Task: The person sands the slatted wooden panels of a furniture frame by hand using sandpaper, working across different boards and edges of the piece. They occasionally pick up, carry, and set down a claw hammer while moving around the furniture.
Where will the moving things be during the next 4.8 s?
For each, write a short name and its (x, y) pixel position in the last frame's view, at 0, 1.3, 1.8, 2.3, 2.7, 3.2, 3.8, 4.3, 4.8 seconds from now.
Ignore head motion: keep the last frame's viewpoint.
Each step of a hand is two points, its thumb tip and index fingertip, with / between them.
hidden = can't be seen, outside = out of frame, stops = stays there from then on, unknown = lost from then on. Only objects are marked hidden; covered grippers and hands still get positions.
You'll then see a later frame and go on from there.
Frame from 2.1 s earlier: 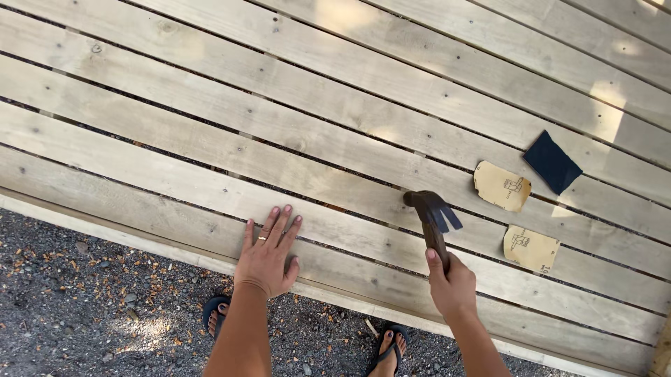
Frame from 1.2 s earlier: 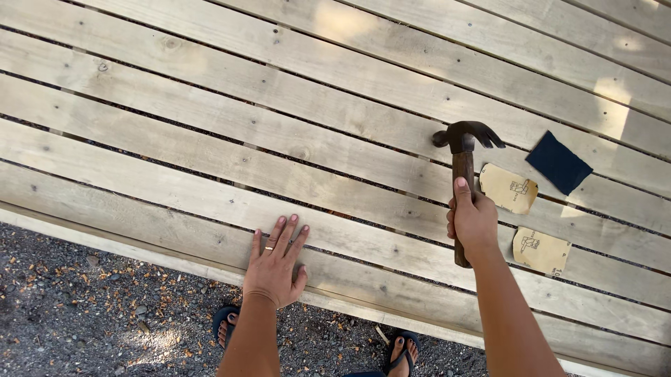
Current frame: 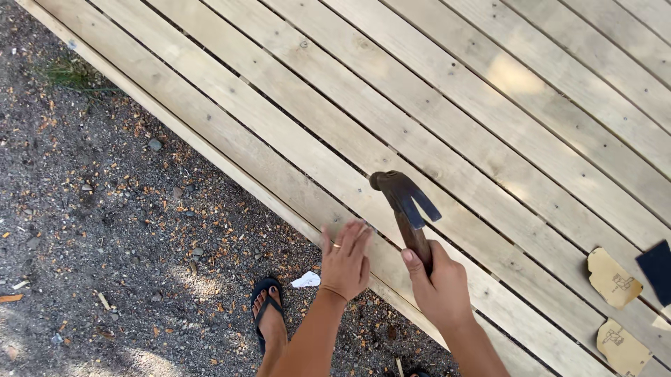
claw hammer with wooden handle: (409, 220) (434, 222) (422, 228) (431, 192) (446, 203) (399, 251) (300, 118) (315, 135) (326, 143)
left hand: (364, 249)/(368, 220) (268, 188)/(270, 199) (267, 188)/(270, 200) (265, 192)/(269, 201) (266, 192)/(269, 200) (272, 189)/(272, 198) (283, 193)/(278, 199) (275, 195)/(258, 200) (182, 128)/(201, 136)
right hand: (404, 249)/(414, 251) (413, 245)/(416, 224) (408, 247)/(413, 249) (418, 207)/(429, 219) (444, 235)/(438, 248) (398, 266)/(409, 261) (303, 142)/(323, 147) (311, 155)/(329, 151) (318, 162)/(334, 167)

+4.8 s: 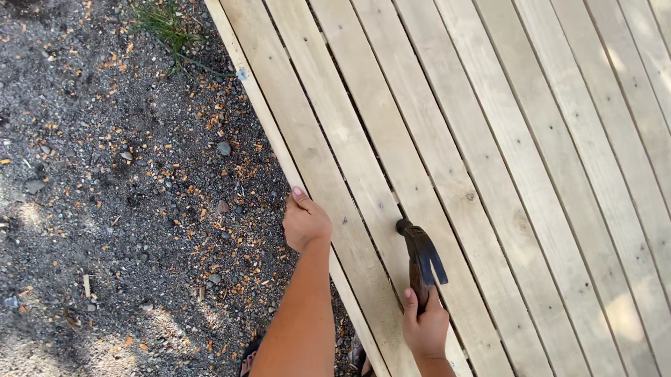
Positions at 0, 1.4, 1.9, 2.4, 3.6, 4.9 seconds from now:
claw hammer with wooden handle: (419, 267) (418, 263) (387, 211) (338, 140) (352, 115) (419, 36)
left hand: (296, 189)/(300, 192) (292, 184)/(290, 185) (301, 201)/(294, 199) (284, 156)/(257, 159) (244, 116)/(246, 122) (240, 119)/(246, 124)
right hand: (407, 287)/(414, 290) (406, 282)/(405, 281) (383, 239)/(386, 258) (329, 158)/(338, 171) (331, 135)/(334, 146) (384, 72)/(386, 84)

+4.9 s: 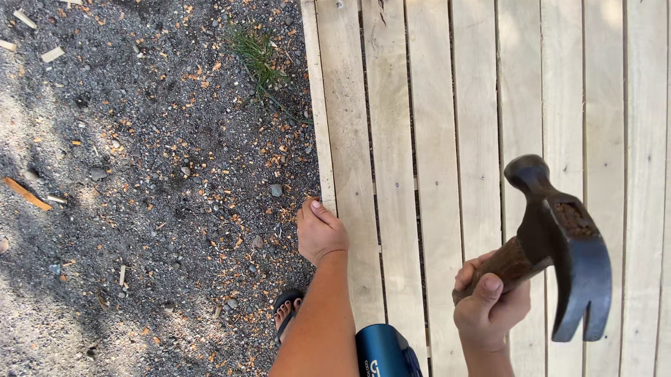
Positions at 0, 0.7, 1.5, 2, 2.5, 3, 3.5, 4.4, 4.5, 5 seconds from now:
claw hammer with wooden handle: (535, 246) (458, 225) (477, 231) (444, 225) (410, 87) (415, 107) (638, 293) (545, 231) (550, 240) (563, 226)
left hand: (314, 202)/(315, 199) (306, 206)/(311, 208) (302, 221)/(304, 219) (289, 155)/(274, 149) (315, 108)/(312, 114) (313, 112)/(307, 117) (296, 108)/(282, 108) (454, 217)/(467, 184) (453, 216)/(468, 184) (443, 209)/(458, 178)
right hand: (485, 271)/(478, 259) (440, 248)/(443, 251) (461, 248)/(447, 265) (426, 240)/(415, 257) (396, 116)/(389, 138) (404, 129)/(397, 151) (582, 294)/(539, 289) (528, 239)/(514, 256) (533, 257)/(507, 269) (545, 233)/(529, 252)

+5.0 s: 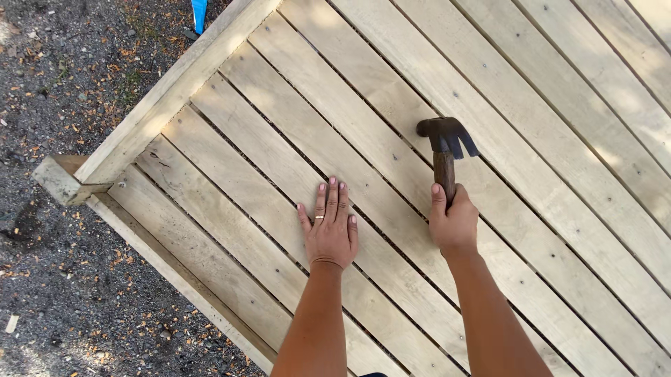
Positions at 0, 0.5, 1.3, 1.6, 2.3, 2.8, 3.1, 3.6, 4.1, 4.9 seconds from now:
claw hammer with wooden handle: (445, 162) (472, 310) (541, 357) (574, 325) outside outside outside outside outside outside
left hand: (350, 216)/(341, 183) (341, 222)/(332, 188) (423, 297)/(426, 240) (422, 297)/(427, 239) (416, 293)/(420, 237) (412, 290)/(419, 234) (403, 281)/(411, 226) (388, 323)/(390, 286) outside/(475, 342) outside/(474, 347)
right hand: (433, 181)/(440, 201) (463, 335)/(446, 341) (527, 374)/(498, 374) (549, 339)/(527, 328) outside/(504, 375) outside outside outside outside outside

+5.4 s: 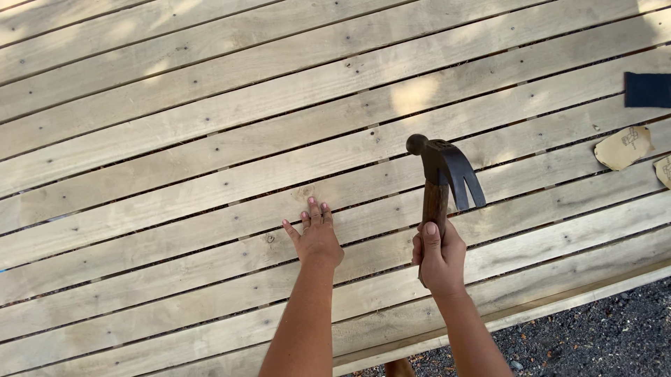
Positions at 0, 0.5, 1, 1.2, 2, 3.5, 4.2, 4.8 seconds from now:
claw hammer with wooden handle: (437, 191) (413, 168) (422, 188) (442, 232) (440, 249) (494, 281) (430, 284) hidden
tan sandpaper piece with rounded, worn corners: (623, 148) (623, 148) (623, 148) (623, 148) (623, 148) (623, 148) (623, 148) (624, 173)
left hand: (326, 248)/(323, 204) (323, 245)/(324, 203) (323, 246)/(325, 204) (320, 247)/(326, 203) (315, 247)/(323, 204) (441, 230)/(440, 196) (485, 212)/(489, 180) (548, 213)/(560, 181)
right hand: (432, 228)/(421, 237) (410, 195)/(402, 211) (424, 210)/(416, 232) (434, 266)/(421, 265) (437, 276)/(426, 291) (471, 311)/(476, 313) (457, 285)/(460, 267) (617, 256)/(654, 250)

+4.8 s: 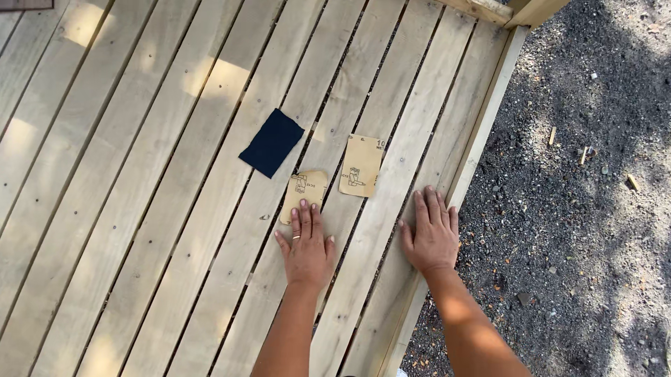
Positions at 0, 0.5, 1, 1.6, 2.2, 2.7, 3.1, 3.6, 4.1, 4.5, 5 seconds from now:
tan sandpaper piece with rounded, worn corners: (303, 198) (306, 167) (304, 171) (301, 172) (298, 181) (296, 184) (296, 186) (296, 187) (289, 191) (292, 186) (292, 186)
tan rectangular sandpaper piece: (362, 165) (362, 165) (362, 165) (385, 148) (419, 141) (446, 134) (443, 139) (448, 121) (465, 62) (463, 72) (476, 56)
left hand: (328, 235)/(311, 202) (338, 181)/(328, 148) (329, 188)/(325, 156) (330, 184)/(321, 156) (330, 196)/(319, 166) (330, 200)/(318, 170) (330, 200)/(318, 170) (331, 199)/(318, 169) (325, 203)/(311, 174) (357, 142)/(348, 108) (363, 130)/(351, 96)
right hand: (401, 216)/(418, 184) (405, 236)/(418, 206) (405, 239)/(417, 211) (372, 179)/(365, 155) (452, 83)/(475, 68) (427, 144)/(442, 118) (422, 160)/(431, 134) (433, 138)/(441, 112) (455, 55)/(483, 38) (419, 119)/(465, 97) (470, 69)/(480, 41)

